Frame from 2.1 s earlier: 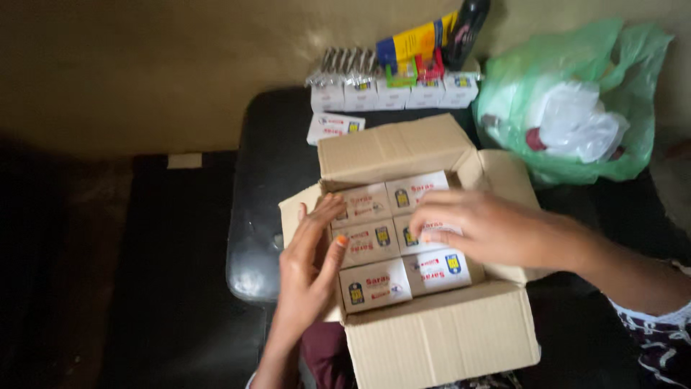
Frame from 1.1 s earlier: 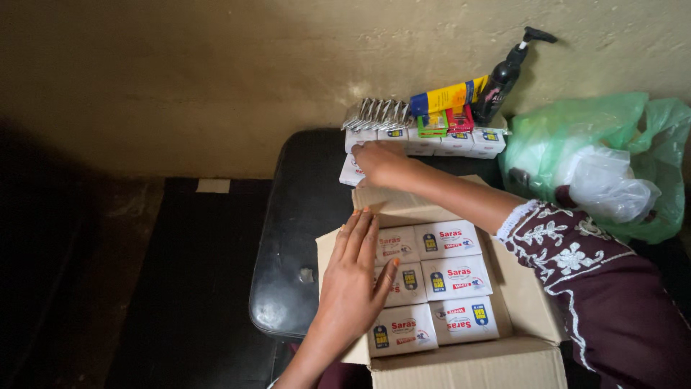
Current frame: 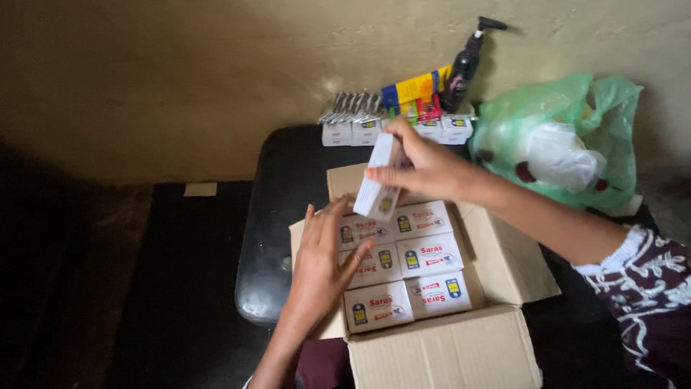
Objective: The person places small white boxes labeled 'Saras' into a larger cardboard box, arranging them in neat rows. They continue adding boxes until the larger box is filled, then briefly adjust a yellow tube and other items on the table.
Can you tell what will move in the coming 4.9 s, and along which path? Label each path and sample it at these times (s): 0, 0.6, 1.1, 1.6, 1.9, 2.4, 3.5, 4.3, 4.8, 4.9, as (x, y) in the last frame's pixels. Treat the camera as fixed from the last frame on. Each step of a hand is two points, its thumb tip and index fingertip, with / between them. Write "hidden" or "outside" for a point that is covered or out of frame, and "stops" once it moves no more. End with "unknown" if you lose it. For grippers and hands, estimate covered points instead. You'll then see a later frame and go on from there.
small white Saras box: (379, 177) (404, 242) (416, 265) (418, 269) (414, 269) (456, 273) (441, 292) stops
left hand: (371, 243)/(346, 197) (396, 283)/(378, 223) (411, 293)/(399, 250) (411, 288)/(398, 256) (405, 284)/(399, 253) (412, 288)/(410, 243) (402, 282)/(407, 258) (397, 328)/(382, 249) (377, 292)/(377, 254) (379, 296)/(378, 253)
right hand: (372, 178)/(382, 136) (424, 271)/(405, 203) (430, 285)/(431, 243) (434, 298)/(428, 243) (429, 295)/(418, 241) (473, 302)/(452, 245) (459, 315)/(444, 276) (468, 309)/(430, 247) (460, 309)/(420, 243) (459, 310)/(420, 243)

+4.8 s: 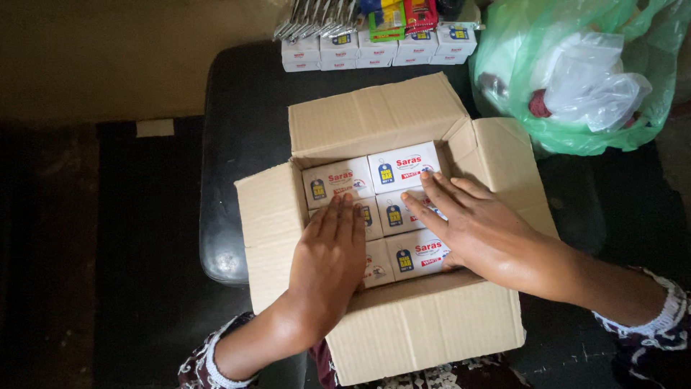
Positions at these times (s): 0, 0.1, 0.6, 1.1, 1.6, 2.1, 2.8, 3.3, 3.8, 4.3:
open cardboard box: (388, 218) (388, 218) (388, 218) (388, 218) (388, 218) (392, 226) (392, 220) (392, 214) (384, 203) (384, 203)
bunch of silver foil sachets: (316, 18) (316, 18) (316, 18) (316, 18) (316, 18) (316, 18) (316, 18) (316, 18) outside outside
left hand: (353, 247)/(353, 205) (355, 251)/(354, 205) (342, 244)/(343, 210) (335, 235)/(317, 187) (344, 247)/(323, 191) (340, 175)/(335, 140) (320, 149)/(330, 141) (310, 119)/(316, 107) (299, 37)/(268, 2) (305, 48)/(279, 9)
right hand: (444, 263)/(403, 192) (443, 264)/(402, 192) (449, 209)/(446, 158) (457, 198)/(453, 172) (459, 213)/(439, 165) (447, 173)/(434, 144) (405, 137)/(414, 135) (403, 132)/(402, 106) (361, 27)/outside (328, 24)/outside

